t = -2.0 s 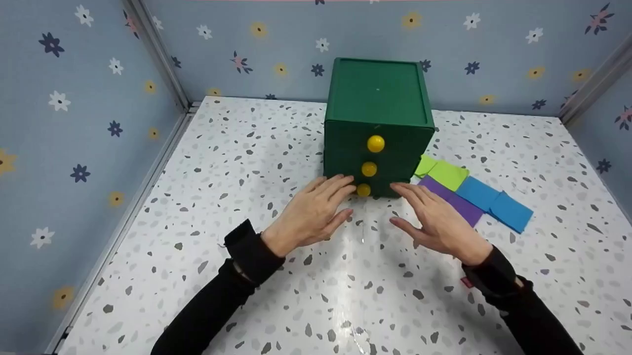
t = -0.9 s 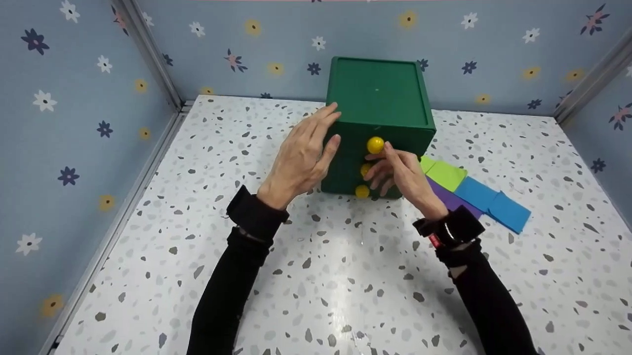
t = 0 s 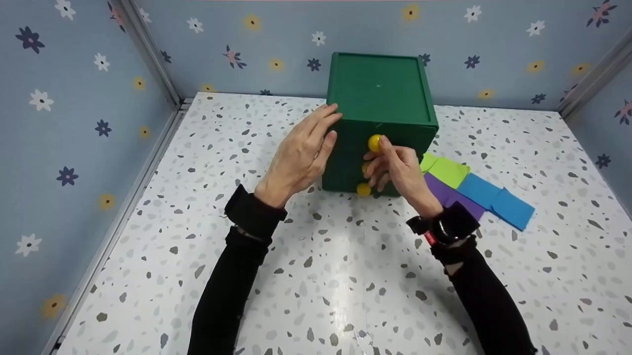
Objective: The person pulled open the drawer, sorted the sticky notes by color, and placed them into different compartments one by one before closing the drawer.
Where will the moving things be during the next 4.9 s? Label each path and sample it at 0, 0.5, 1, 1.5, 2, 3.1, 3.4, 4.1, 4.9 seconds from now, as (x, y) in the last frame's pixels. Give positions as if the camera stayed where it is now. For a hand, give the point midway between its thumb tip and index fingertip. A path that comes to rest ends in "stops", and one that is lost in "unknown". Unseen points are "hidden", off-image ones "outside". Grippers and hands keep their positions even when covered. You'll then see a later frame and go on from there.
green drawer with yellow knob: (380, 137) (380, 139) (380, 140) (381, 141) (380, 143) (380, 146) (380, 149) (380, 152) (380, 158)
right hand: (365, 145) (366, 149) (366, 150) (366, 153) (368, 156) (366, 161) (367, 164) (367, 172) (368, 181)

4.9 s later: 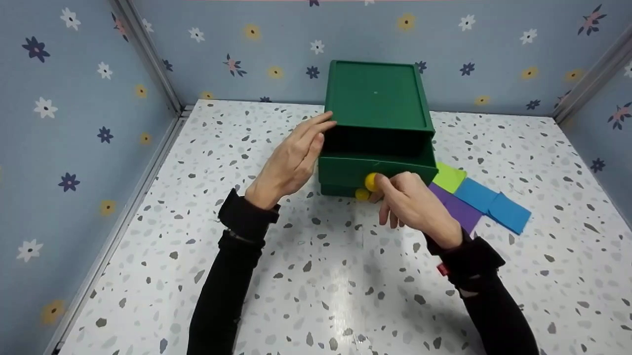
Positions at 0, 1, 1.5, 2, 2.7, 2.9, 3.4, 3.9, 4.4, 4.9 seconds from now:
right hand: (366, 186) (366, 197) (369, 201) (372, 208) (446, 192) (475, 180) (499, 157) (482, 135) (466, 136) (457, 139)

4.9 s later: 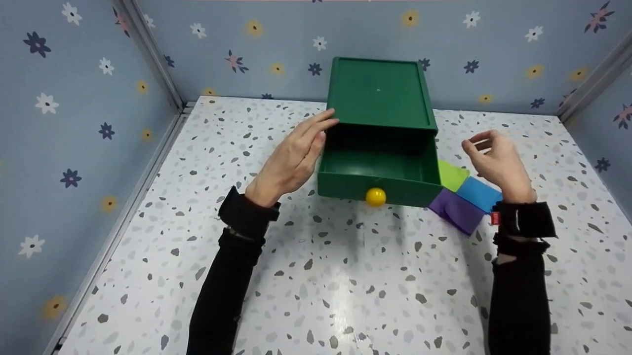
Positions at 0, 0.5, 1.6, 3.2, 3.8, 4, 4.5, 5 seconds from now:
lime green sticky note pad: hidden hidden hidden hidden hidden hidden (441, 140) (451, 129)
right hand: (460, 137) (439, 146) (409, 166) (416, 164) (418, 152) (420, 150) (441, 140) (457, 128)

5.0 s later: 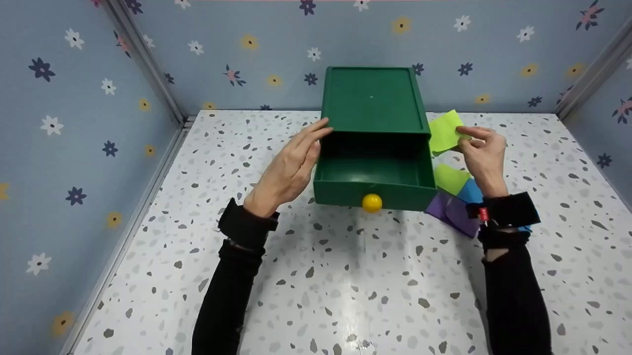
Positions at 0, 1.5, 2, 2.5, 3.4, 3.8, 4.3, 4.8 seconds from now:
lime green sticky note pad: (445, 132) (453, 114) (417, 135) (391, 157) (387, 175) stops
right hand: (452, 131) (465, 115) (431, 130) (405, 146) (397, 154) (421, 138) (460, 122) (451, 137)

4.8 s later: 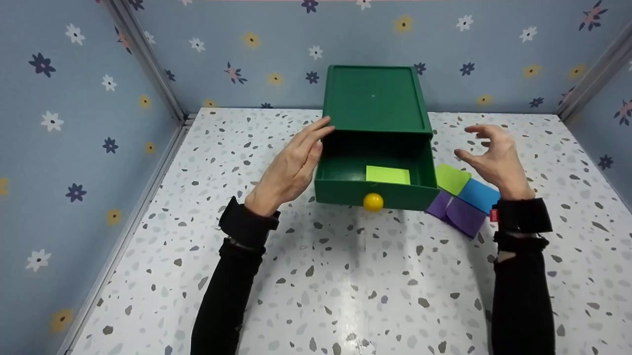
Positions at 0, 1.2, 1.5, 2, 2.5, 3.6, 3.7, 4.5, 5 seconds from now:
lime green sticky note pad: (452, 179) (449, 178) (449, 178) (449, 178) (451, 173) (471, 128) (470, 127) (428, 145) (412, 151)
right hand: (452, 136) (438, 174) (438, 175) (437, 175) (442, 169) (464, 132) (464, 132) (425, 152) (410, 158)

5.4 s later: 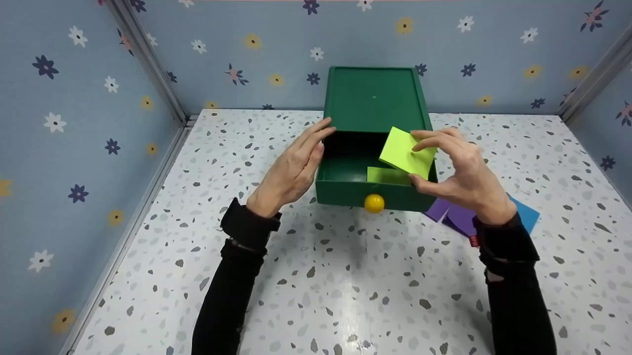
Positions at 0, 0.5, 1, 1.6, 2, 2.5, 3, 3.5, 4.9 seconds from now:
lime green sticky note pad: (408, 154) (404, 156) (402, 158) (399, 166) (400, 173) stops
right hand: (406, 162) (408, 164) (405, 166) (402, 171) (401, 174) (407, 171) (456, 140) (462, 136) (426, 182)

